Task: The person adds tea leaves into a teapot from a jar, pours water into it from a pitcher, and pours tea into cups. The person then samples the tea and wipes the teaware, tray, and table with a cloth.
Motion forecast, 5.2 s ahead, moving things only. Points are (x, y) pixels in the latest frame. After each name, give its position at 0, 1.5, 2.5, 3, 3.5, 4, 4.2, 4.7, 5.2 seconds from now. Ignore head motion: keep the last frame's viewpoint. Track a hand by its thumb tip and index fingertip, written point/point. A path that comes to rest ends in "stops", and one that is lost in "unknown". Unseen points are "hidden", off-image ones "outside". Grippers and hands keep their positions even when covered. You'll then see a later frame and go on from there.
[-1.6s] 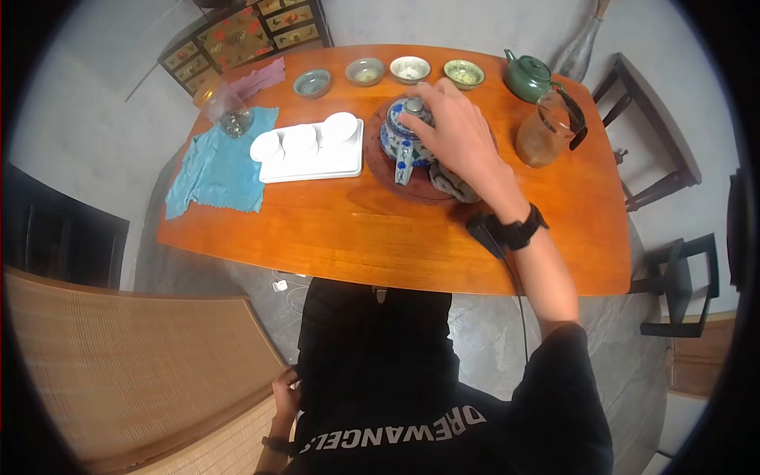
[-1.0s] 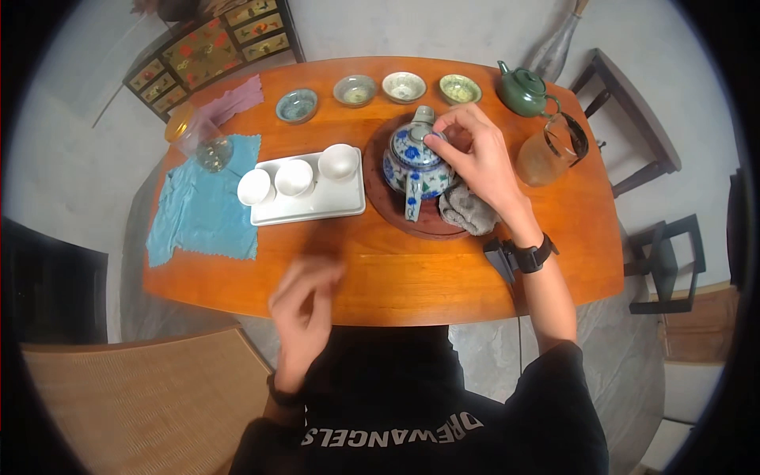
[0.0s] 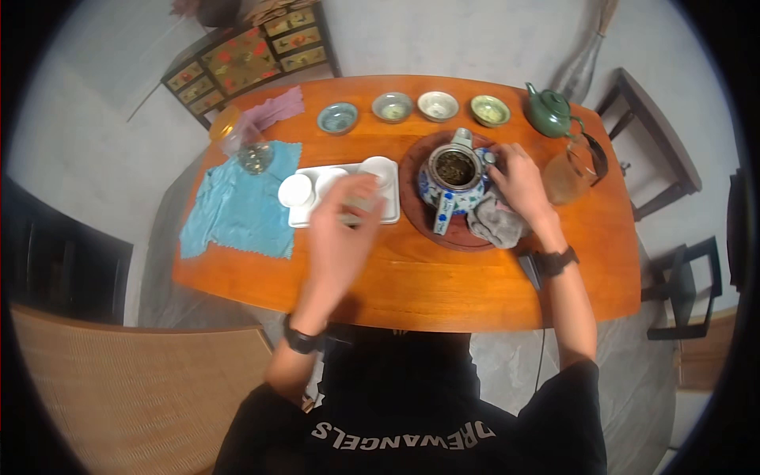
clear tea leaf jar: (246, 147) (516, 263) (529, 148) (524, 157) (413, 306) (380, 310) (244, 163) (252, 151) (248, 150)
gold jar lid: (224, 123) (359, 277) (361, 278) (358, 269) (359, 294) (336, 313) (195, 148) (232, 126) (228, 129)
left hand: (381, 200)/(375, 180) (376, 277)/(372, 251) (371, 283)/(374, 254) (365, 278)/(369, 250) (386, 332)/(373, 270) (358, 341)/(365, 297) (244, 170)/(220, 102) (249, 128)/(234, 90) (379, 264)/(375, 267)
right hand: (491, 168)/(497, 150) (468, 288)/(539, 233) (540, 177)/(539, 120) (536, 192)/(540, 133) (391, 329)/(397, 262) (372, 349)/(388, 272) (420, 331)/(442, 273) (496, 321)/(509, 295) (486, 290)/(487, 281)

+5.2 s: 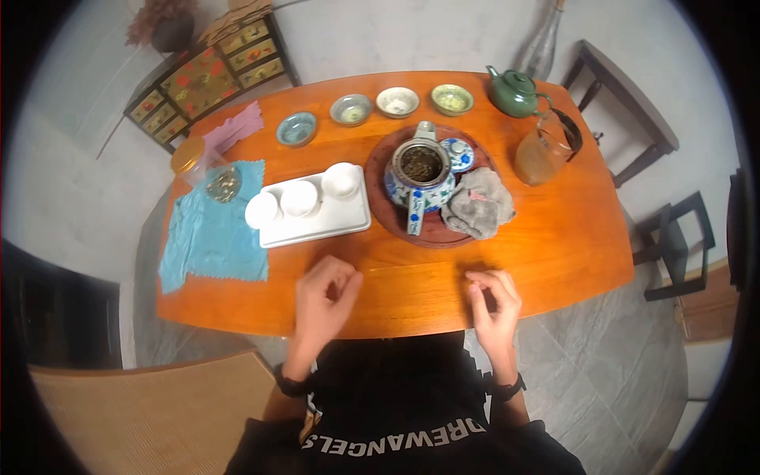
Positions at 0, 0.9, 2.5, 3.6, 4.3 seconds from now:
glass pitcher with black handle: (545, 150) (542, 146) (455, 109) (540, 150) (540, 151)
left hand: (355, 275)/(351, 279) (319, 253)/(318, 263) (324, 250)/(316, 260) stops
right hand: (471, 285)/(470, 276) (574, 114)/(560, 113) (452, 71)/(489, 79) (576, 140)/(571, 146) (464, 124)/(454, 121)

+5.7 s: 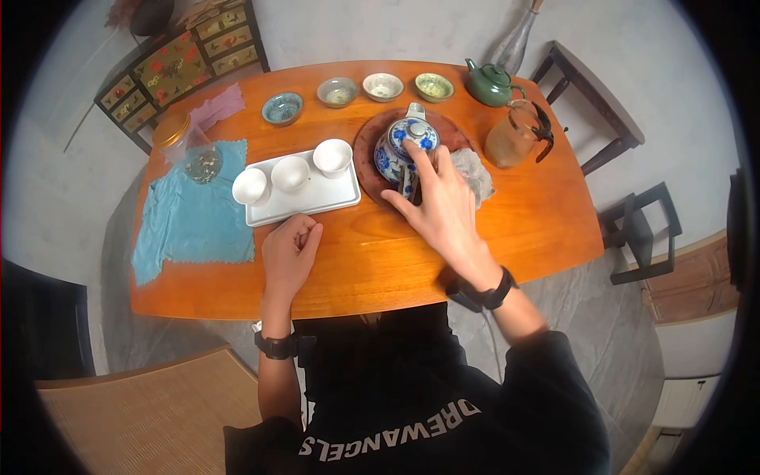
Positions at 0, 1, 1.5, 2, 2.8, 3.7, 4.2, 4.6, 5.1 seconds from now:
blue and white porcelain teapot: (405, 154) (405, 147) (396, 136) (385, 135) (354, 134) (284, 134) (327, 66) (320, 51) (344, 58)
blue and white teapot lid: (413, 137) (375, 124) (348, 128) (355, 118) (293, 136) (220, 155) (273, 59) (268, 58) (306, 47)
left hand: (318, 226)/(311, 233) (406, 190)/(373, 128) (402, 195)/(350, 138) (390, 197)/(349, 135) (364, 203)/(296, 149) (312, 195)/(224, 168) (327, 114)/(269, 68) (326, 99)/(268, 65) (347, 96)/(304, 54)
right hand: (395, 189)/(409, 143) (399, 124)/(397, 102) (369, 125)/(368, 103) (397, 123)/(395, 97) (319, 137)/(312, 109) (233, 142)/(228, 125) (310, 32)/(311, 28) (282, 37)/(285, 30) (330, 32)/(334, 30)

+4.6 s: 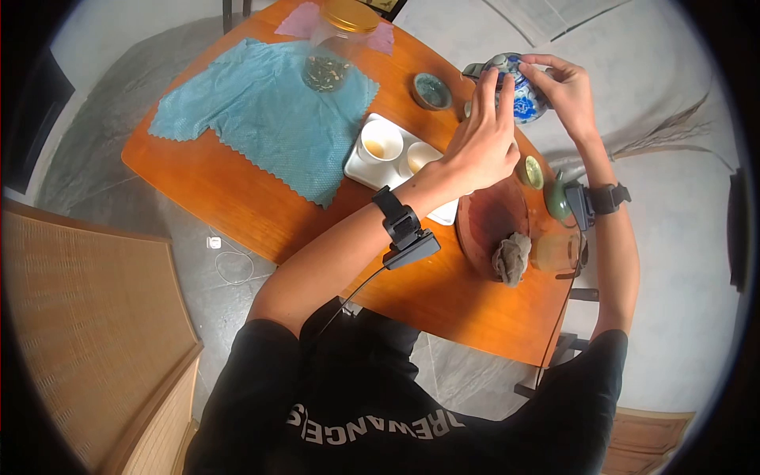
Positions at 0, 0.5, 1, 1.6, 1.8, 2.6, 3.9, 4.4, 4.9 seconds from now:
blue and white porcelain teapot: (517, 93) (517, 109) (539, 125) (542, 147) (562, 162) (571, 180) (566, 169) (572, 183) (529, 212)
blue and white teapot lid: (503, 69) (522, 87) (534, 106) (547, 128) (559, 141) (577, 161) hidden hidden (544, 202)
left hand: (509, 141)/(505, 77) (516, 150)/(523, 94) (536, 166)/(536, 112) (542, 179)/(551, 131) (554, 191)/(559, 141) (563, 203)/(584, 168) (570, 187)/(552, 153) (576, 188)/(561, 155) (533, 197)/(545, 188)
right hand: (524, 67)/(523, 59) (540, 93)/(538, 91) (553, 104)/(552, 100) (563, 133)/(560, 132) (574, 141)/(570, 139) (592, 170)/(590, 167) (559, 149)/(557, 141) (574, 158)/(571, 156) (538, 222)/(537, 217)

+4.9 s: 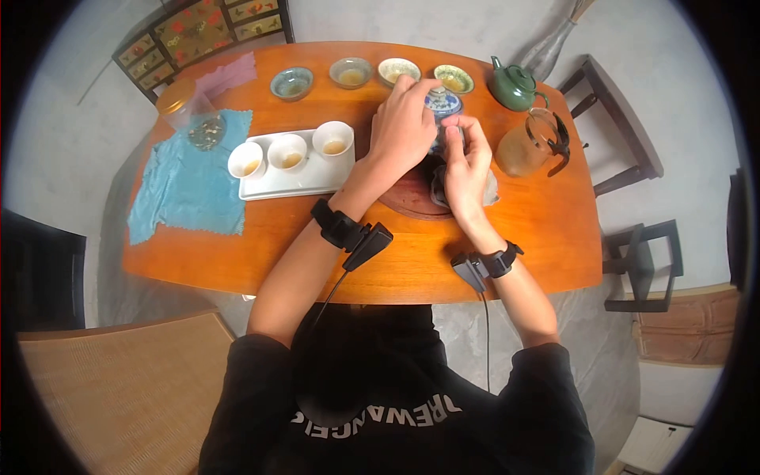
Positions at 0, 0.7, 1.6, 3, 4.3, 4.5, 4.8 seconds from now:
blue and white teapot lid: (443, 102) (442, 119) stops
small white teacup: (246, 160) (246, 160) (276, 141) (252, 156) stops
small white teacup: (332, 140) (332, 140) (317, 128) (321, 140) (331, 138) stops
blue-green tea bowl: (291, 83) (291, 83) (291, 83) (291, 83) (318, 52) (343, 51) (340, 50)
yellow-green tea bowl: (452, 80) (452, 80) (452, 80) (452, 80) (430, 53) (415, 53) (420, 52)
left hand: (421, 106)/(434, 87) (262, 181)/(225, 140) (262, 153)/(288, 135) (264, 179)/(244, 140) (315, 72)/(320, 35) (330, 70)/(349, 30) (342, 64)/(374, 42)
right hand: (448, 128)/(443, 123) (341, 166)/(357, 121) (318, 147)/(317, 106) (303, 174)/(312, 114) (432, 73)/(433, 36) (428, 72)/(415, 30) (414, 54)/(398, 36)

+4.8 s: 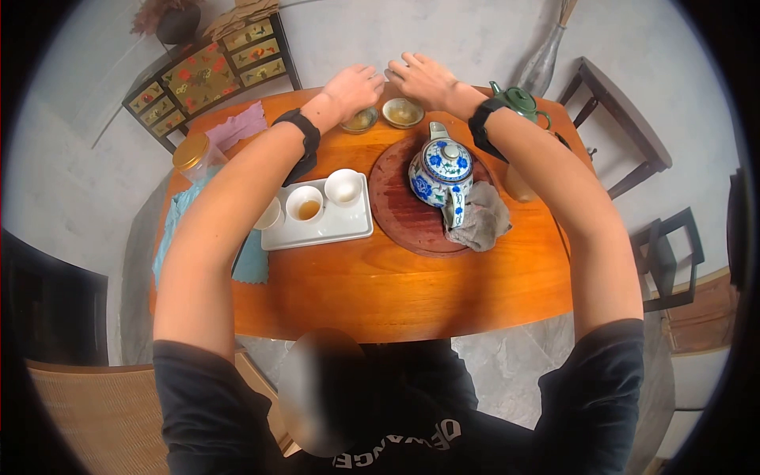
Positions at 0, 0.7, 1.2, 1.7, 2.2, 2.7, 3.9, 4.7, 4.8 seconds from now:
small white teacup: (305, 204) (305, 204) (305, 204) (305, 204) (305, 204) (306, 205) (303, 200) (446, 214) (460, 219)
blue-green tea bowl: (343, 97) (335, 96) (303, 130) (299, 134) stops
grey tea bowl: (360, 120) (360, 120) (360, 120) (360, 120) (360, 120) (360, 120) (356, 102) (569, 125) (566, 127)
cream tea bowl: (403, 112) (403, 112) (403, 112) (397, 109) (374, 94) (362, 99) (414, 110) stops
yellow-green tea bowl: (420, 90) (431, 88) (452, 111) stops
left hand: (347, 110)/(375, 85) (338, 121)/(325, 82) (315, 147)/(297, 117) (316, 153)/(303, 98) (305, 242)/(287, 184) (309, 236)/(289, 185) (307, 217)/(297, 183) (456, 242)/(458, 195) (470, 245)/(471, 199)
right hand: (414, 92)/(397, 76) (425, 106)/(443, 80) (439, 122)/(465, 100) (407, 129)/(394, 95) (392, 109)/(370, 75) (383, 102)/(350, 86) (364, 123)/(345, 91) (577, 149)/(572, 99) (576, 137)/(569, 97)

